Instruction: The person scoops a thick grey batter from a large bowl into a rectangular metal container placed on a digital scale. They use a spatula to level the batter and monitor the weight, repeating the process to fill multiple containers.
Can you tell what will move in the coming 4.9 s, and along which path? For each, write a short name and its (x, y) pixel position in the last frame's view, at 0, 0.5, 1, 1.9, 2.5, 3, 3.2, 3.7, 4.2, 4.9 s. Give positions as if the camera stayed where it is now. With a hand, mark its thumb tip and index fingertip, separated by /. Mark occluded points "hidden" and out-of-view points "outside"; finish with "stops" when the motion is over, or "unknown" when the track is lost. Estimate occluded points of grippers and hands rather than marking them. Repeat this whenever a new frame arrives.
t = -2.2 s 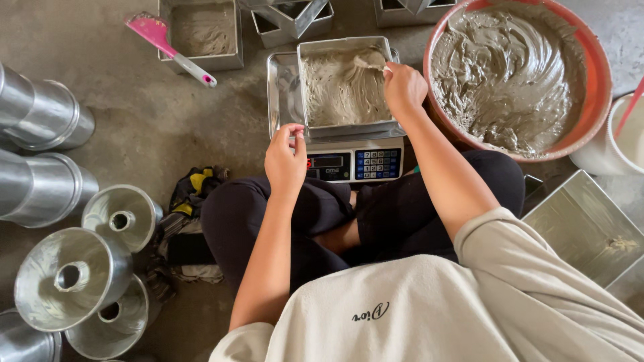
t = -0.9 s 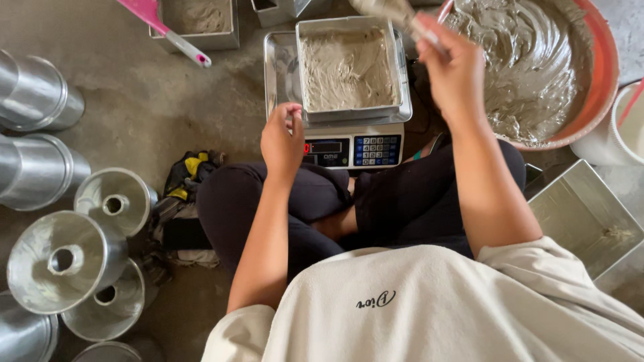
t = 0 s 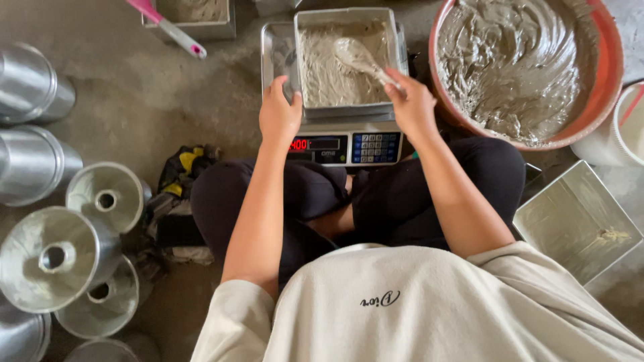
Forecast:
batter-coated white spoon: (370, 67) (396, 28) outside outside (537, 62) (621, 164) (623, 180) (542, 119) (430, 34) (385, 30)
square metal baking pan: (347, 61) (362, 71) outside outside hidden hidden hidden hidden hidden hidden
square metal baking pan: (578, 223) (578, 223) (578, 223) (578, 223) (578, 223) (571, 212) (562, 209) (602, 180) (369, 67) (339, 58)
left hand: (298, 93)/(286, 80) (317, 98)/(308, 102) outside outside (509, 98)/(508, 87) (529, 184)/(530, 177) (523, 182)/(520, 176) (545, 145)/(532, 137) (325, 71)/(316, 77) (294, 68)/(280, 56)
right hand: (385, 84)/(386, 69) (423, 60)/(411, 50) outside outside (538, 95)/(535, 82) (617, 186)/(618, 171) (614, 202)/(615, 189) outside (437, 47)/(433, 29) (390, 52)/(390, 32)

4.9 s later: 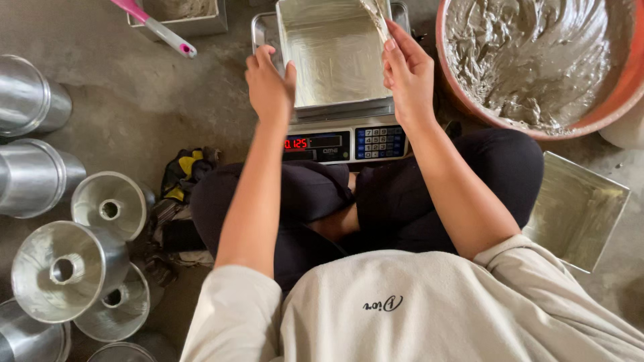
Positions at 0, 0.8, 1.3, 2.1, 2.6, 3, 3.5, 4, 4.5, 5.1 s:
batter-coated white spoon: (379, 20) (415, 52) (498, 53) (480, 70) (489, 88) (476, 54) (369, 42) (460, 7) (526, 77) (493, 43)
left hand: (288, 67)/(273, 55) (381, 165)/(385, 157) (281, 81)/(262, 65) (411, 105)/(414, 99) (425, 120)/(427, 114) (434, 121)/(436, 113) (388, 119)/(388, 113) (386, 120)/(387, 113) (420, 120)/(421, 114) (405, 119)/(406, 112)
right hand: (387, 44)/(385, 21) (423, 73)/(421, 51) (494, 70)/(490, 64) (525, 77)/(502, 68) (507, 93)/(507, 89) (484, 62)/(478, 63) (404, 69)/(393, 61) (466, 40)/(463, 33) (551, 86)/(537, 85) (493, 55)/(491, 45)

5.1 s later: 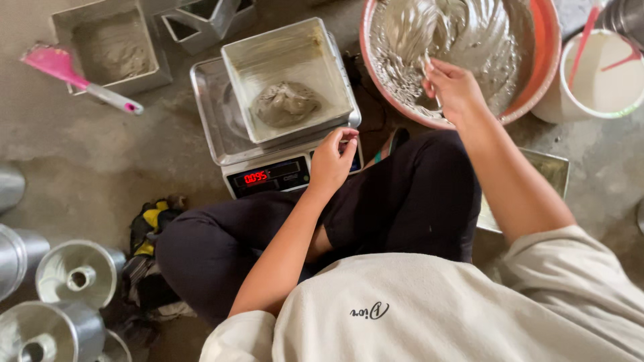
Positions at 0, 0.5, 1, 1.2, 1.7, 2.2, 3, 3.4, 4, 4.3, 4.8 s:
batter-coated white spoon: (424, 55) (300, 89) (455, 39) (460, 92) (463, 66) (417, 89) (302, 64) (446, 33) (438, 103) (417, 69) (294, 77)
left hand: (355, 140)/(355, 132) (316, 146)/(315, 140) (344, 143)/(345, 136) (354, 142)/(354, 135) (362, 137)/(362, 131) (365, 138)/(365, 132) (307, 134)/(305, 127) (329, 131)/(327, 125) (346, 130)/(345, 123) (343, 130)/(343, 124) (307, 139)/(305, 132)
right hand: (426, 67)/(423, 57) (325, 97)/(316, 85) (459, 63)/(457, 51) (489, 97)/(476, 91) (480, 63)/(480, 62) (430, 90)/(431, 99) (317, 81)/(317, 69) (458, 49)/(457, 32) (452, 107)/(456, 103) (424, 74)/(419, 74) (326, 81)/(319, 65)

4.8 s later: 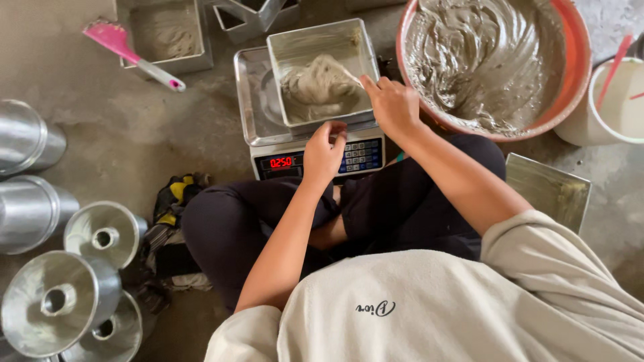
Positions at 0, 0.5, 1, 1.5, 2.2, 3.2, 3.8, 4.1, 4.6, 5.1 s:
batter-coated white spoon: (342, 72) (466, 35) (479, 96) (472, 114) (414, 33) (391, 37) (350, 91) (338, 79) (331, 100) (378, 97)
left hand: (345, 132)/(344, 126) (362, 129)/(361, 123) (398, 129)/(398, 123) (424, 128)/(424, 123) (371, 122)/(371, 115) (284, 113)/(285, 106) (286, 120)/(285, 115) (282, 122)/(282, 115) (285, 119)/(285, 114) (294, 123)/(293, 117)
right hand: (371, 80)/(367, 65) (466, 46)/(465, 34) (505, 106)/(497, 99) (491, 115)/(494, 114) (422, 64)/(423, 43) (402, 53)/(389, 47) (369, 99)/(369, 95) (350, 86)/(348, 84) (340, 103)/(338, 97) (393, 96)/(392, 92)

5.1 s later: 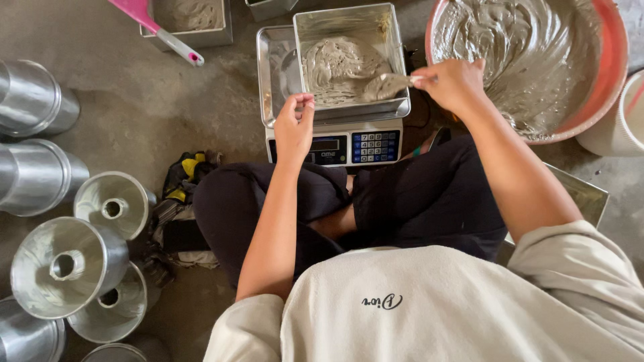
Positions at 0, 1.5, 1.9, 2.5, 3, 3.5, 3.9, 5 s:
batter-coated white spoon: (399, 82) (391, 43) (352, 65) (341, 40) (333, 38) (335, 65) (365, 86) (347, 39)
left hand: (311, 104)/(310, 98) (326, 95)/(325, 90) (309, 95)/(309, 89) (309, 98)/(310, 91) (310, 102)/(310, 94) (300, 101)/(303, 94) (300, 106)/(302, 96) (306, 103)/(309, 95)
right hand: (415, 81)/(414, 77) (401, 50)/(400, 42) (365, 73)/(362, 71) (367, 46)/(366, 45) (349, 51)/(348, 41) (346, 75)/(344, 67) (378, 84)/(368, 79) (363, 45)/(357, 38)

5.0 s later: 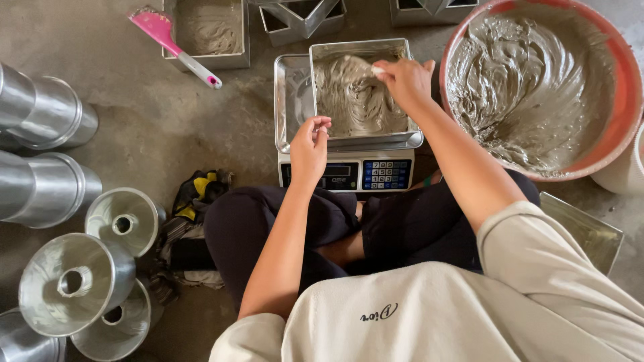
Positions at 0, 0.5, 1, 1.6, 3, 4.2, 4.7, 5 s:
batter-coated white spoon: (364, 69) (380, 102) (382, 113) (395, 107) (405, 119) (397, 117) hidden hidden
left hand: (324, 128)/(327, 120) (332, 130)/(334, 123) (329, 130)/(332, 124) (334, 131)/(336, 123) (349, 136)/(351, 129) (358, 155)/(359, 149) stops
right hand: (380, 75)/(374, 68) (401, 104)/(392, 101) (405, 112)/(398, 109) (413, 108)/(408, 104) (422, 122)/(421, 115) (410, 120)/(412, 122) unknown

